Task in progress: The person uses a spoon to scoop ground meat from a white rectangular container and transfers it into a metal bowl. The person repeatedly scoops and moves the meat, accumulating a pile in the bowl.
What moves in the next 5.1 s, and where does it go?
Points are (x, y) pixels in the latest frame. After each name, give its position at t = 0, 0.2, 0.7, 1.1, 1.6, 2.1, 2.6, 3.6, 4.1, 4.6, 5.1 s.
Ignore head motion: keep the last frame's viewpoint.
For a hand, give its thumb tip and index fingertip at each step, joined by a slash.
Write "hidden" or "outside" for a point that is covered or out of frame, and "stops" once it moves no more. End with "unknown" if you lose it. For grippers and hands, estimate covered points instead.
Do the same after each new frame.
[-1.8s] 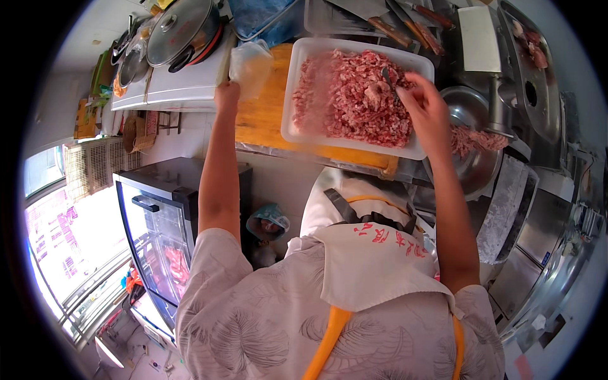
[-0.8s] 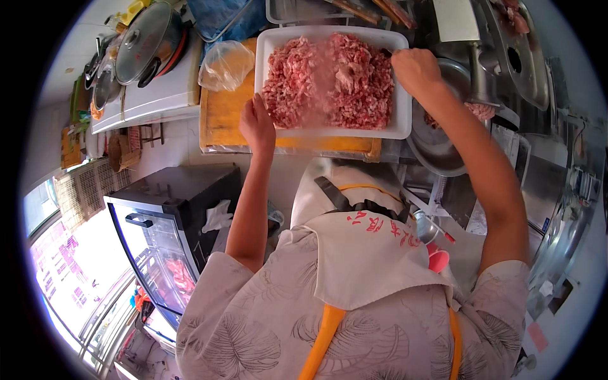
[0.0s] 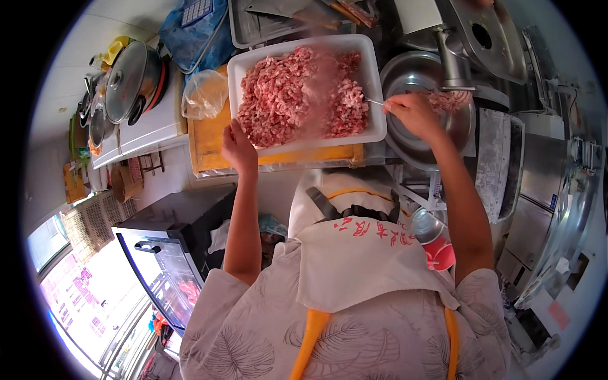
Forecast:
metal spoon: (373, 102) (374, 103) (438, 65) (510, 48) (511, 46) (511, 55) (508, 52) (519, 58) (521, 57) (477, 130) (473, 123)
white rectangular container of ground meat: (307, 94) (310, 95) (315, 93) (320, 93) (320, 92) (321, 92) (323, 91) (326, 92) (328, 91) (332, 92) (337, 93)
right hand: (389, 107)/(388, 110) (394, 111)/(392, 115) (470, 84)/(454, 91) (529, 74)/(528, 64) (530, 75)/(528, 64) (527, 81)/(525, 71) (527, 76)/(524, 67) (541, 79)/(537, 69) (537, 78)/(536, 67) (488, 162)/(483, 154) (471, 154)/(478, 142)

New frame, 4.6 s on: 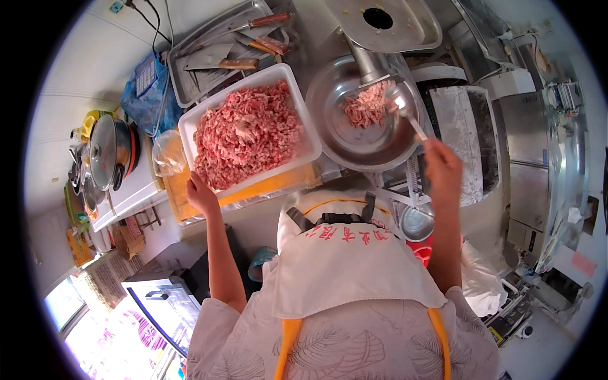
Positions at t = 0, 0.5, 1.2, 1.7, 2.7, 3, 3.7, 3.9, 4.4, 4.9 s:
metal spoon: (409, 115) (401, 110) (382, 125) (403, 107) (388, 122) (389, 126) (403, 104) (399, 106) (388, 111) (383, 107)
right hand: (430, 143)/(424, 137) (409, 142)/(412, 128) (392, 153)/(394, 137) (412, 131)/(411, 121) (394, 145)/(393, 131) (396, 144)/(396, 134) (413, 127)/(412, 114) (409, 127)/(407, 115) (396, 132)/(394, 120) (394, 133)/(390, 120)

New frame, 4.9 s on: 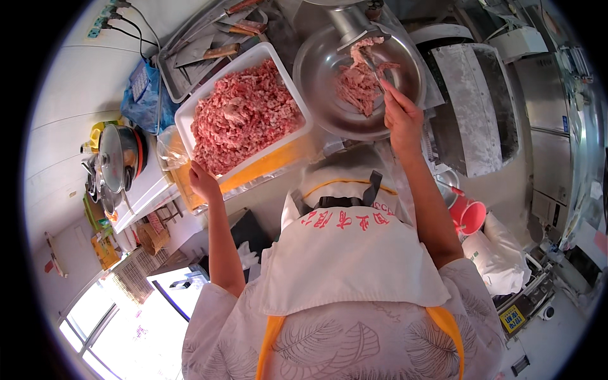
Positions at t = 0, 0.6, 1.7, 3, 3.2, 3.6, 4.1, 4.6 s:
metal spoon: (373, 69) (383, 93) (299, 115) (298, 121) (296, 122) (290, 125) (291, 118) (289, 73)
right hand: (389, 96)/(384, 83) (396, 107)/(394, 100) (305, 111)/(308, 111) (308, 113)/(309, 120) (305, 116)/(308, 120) (299, 116)/(301, 124) (304, 110)/(304, 118) (323, 57)/(313, 68)

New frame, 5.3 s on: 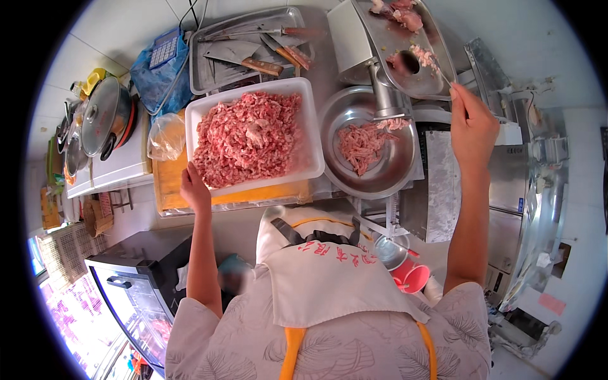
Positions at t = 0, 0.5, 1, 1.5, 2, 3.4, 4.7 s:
metal spoon: (441, 74) (430, 73) (428, 75) (434, 72) (438, 72) (288, 157) (302, 161)
right hand: (456, 93)/(455, 85) (441, 87)/(440, 82) (443, 88)/(442, 85) (450, 88)/(450, 85) (456, 89)/(457, 83) (311, 158)/(311, 160) (316, 156)/(315, 164)

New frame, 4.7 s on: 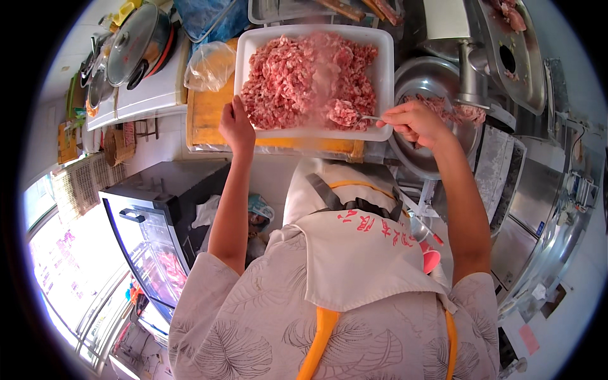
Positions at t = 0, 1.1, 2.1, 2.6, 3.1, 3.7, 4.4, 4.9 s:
metal spoon: (368, 118) (523, 79) (525, 91) (397, 93) (376, 110) (373, 121) (377, 112) (482, 91)
right hand: (385, 117)/(380, 125) (536, 99)/(534, 92) (546, 116)/(543, 106) (422, 108)/(419, 102) (387, 109)/(387, 109) (389, 120)/(382, 120) (398, 116)/(387, 114) (507, 120)/(488, 106)

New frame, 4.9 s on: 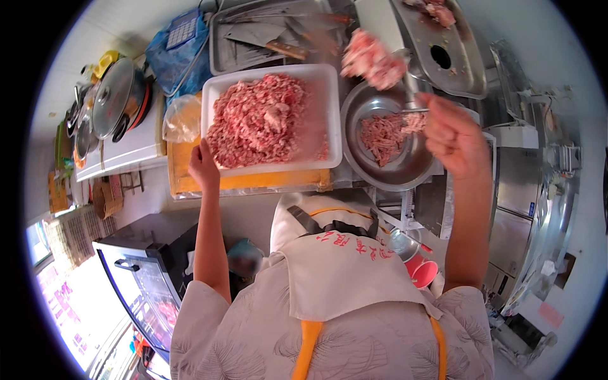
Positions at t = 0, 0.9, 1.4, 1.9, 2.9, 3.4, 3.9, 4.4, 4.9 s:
metal spoon: (407, 86) (456, 73) (444, 67) (476, 84) (469, 78) (318, 117) (317, 87) (317, 96) (326, 135)
right hand: (438, 105)/(417, 98) (472, 93)/(470, 84) (460, 71)/(456, 69) (500, 97)/(496, 92) (492, 99)/(486, 93) (337, 123)/(338, 124) (330, 96)/(330, 95) (334, 111)/(337, 111) (337, 130)/(336, 130)

